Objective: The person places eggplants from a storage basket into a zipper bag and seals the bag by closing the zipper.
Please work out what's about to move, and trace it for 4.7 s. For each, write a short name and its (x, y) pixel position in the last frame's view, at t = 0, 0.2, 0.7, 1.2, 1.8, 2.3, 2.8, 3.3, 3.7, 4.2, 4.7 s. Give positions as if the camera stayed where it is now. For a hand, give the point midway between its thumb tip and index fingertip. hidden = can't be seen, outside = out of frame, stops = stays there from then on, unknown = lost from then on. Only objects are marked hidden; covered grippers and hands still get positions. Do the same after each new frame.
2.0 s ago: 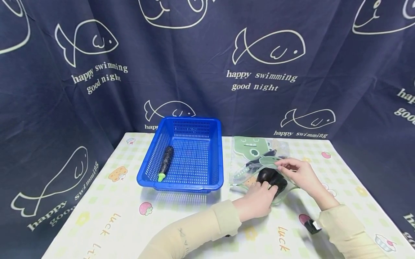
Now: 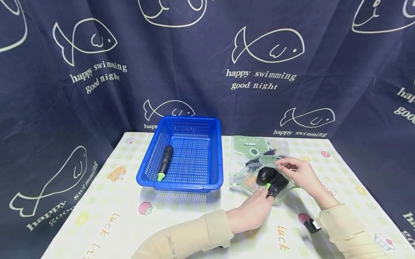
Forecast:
dark eggplant with green stem: (277, 186) (277, 186) (278, 185) (279, 184) (280, 182) (280, 181) (280, 180) stops
left hand: (273, 206) (274, 205) (275, 204) (278, 204) (280, 204) (281, 200) (283, 197) (284, 195) stops

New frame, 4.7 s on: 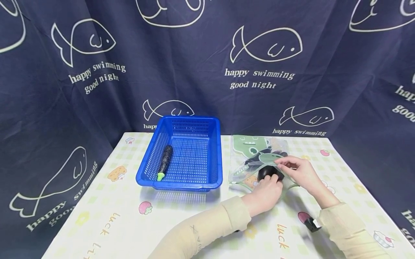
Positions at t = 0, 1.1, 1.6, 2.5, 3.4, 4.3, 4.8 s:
left hand: (282, 190) (274, 187) (270, 175) (231, 152) (203, 143) (179, 146) (177, 150)

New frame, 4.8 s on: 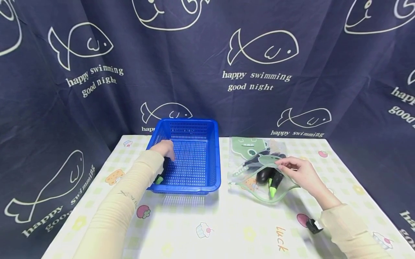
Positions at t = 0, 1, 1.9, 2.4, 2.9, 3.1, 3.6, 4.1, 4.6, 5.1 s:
dark eggplant with green stem: (164, 165) (169, 164) (169, 163) (170, 162) (172, 160) (171, 159) (174, 156) (177, 154) (180, 153) (184, 153)
left hand: (175, 153) (175, 154) (175, 153) (176, 151) (178, 149) (178, 146) (182, 144) (185, 141) (190, 143) (196, 143)

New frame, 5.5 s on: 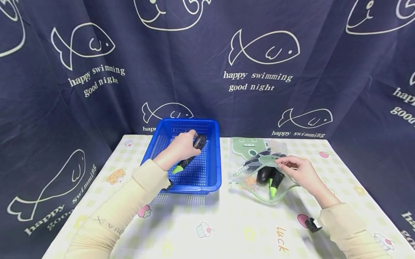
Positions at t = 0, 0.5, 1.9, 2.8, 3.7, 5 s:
dark eggplant with green stem: (191, 154) (197, 157) (217, 168) (231, 180) (244, 186) (262, 195)
left hand: (203, 143) (210, 147) (230, 161) (245, 172) (258, 180) (274, 191)

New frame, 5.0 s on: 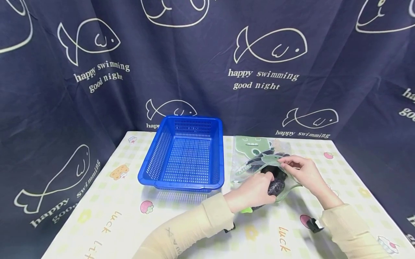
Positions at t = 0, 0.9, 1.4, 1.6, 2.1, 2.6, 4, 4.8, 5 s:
dark eggplant with green stem: (265, 195) (270, 194) (273, 194) (274, 194) (275, 194) (276, 191) stops
left hand: (278, 191) (282, 190) (285, 190) (285, 190) (286, 191) (286, 189) (268, 204) (270, 207) (270, 207)

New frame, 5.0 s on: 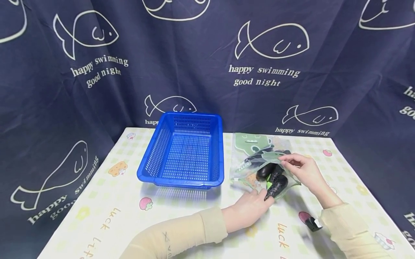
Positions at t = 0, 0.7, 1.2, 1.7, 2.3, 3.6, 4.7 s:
dark eggplant with green stem: (277, 187) (279, 183) (281, 181) (282, 179) (282, 177) (280, 173) (278, 173)
left hand: (270, 205) (274, 202) (279, 198) (280, 197) (281, 195) (281, 188) (269, 184)

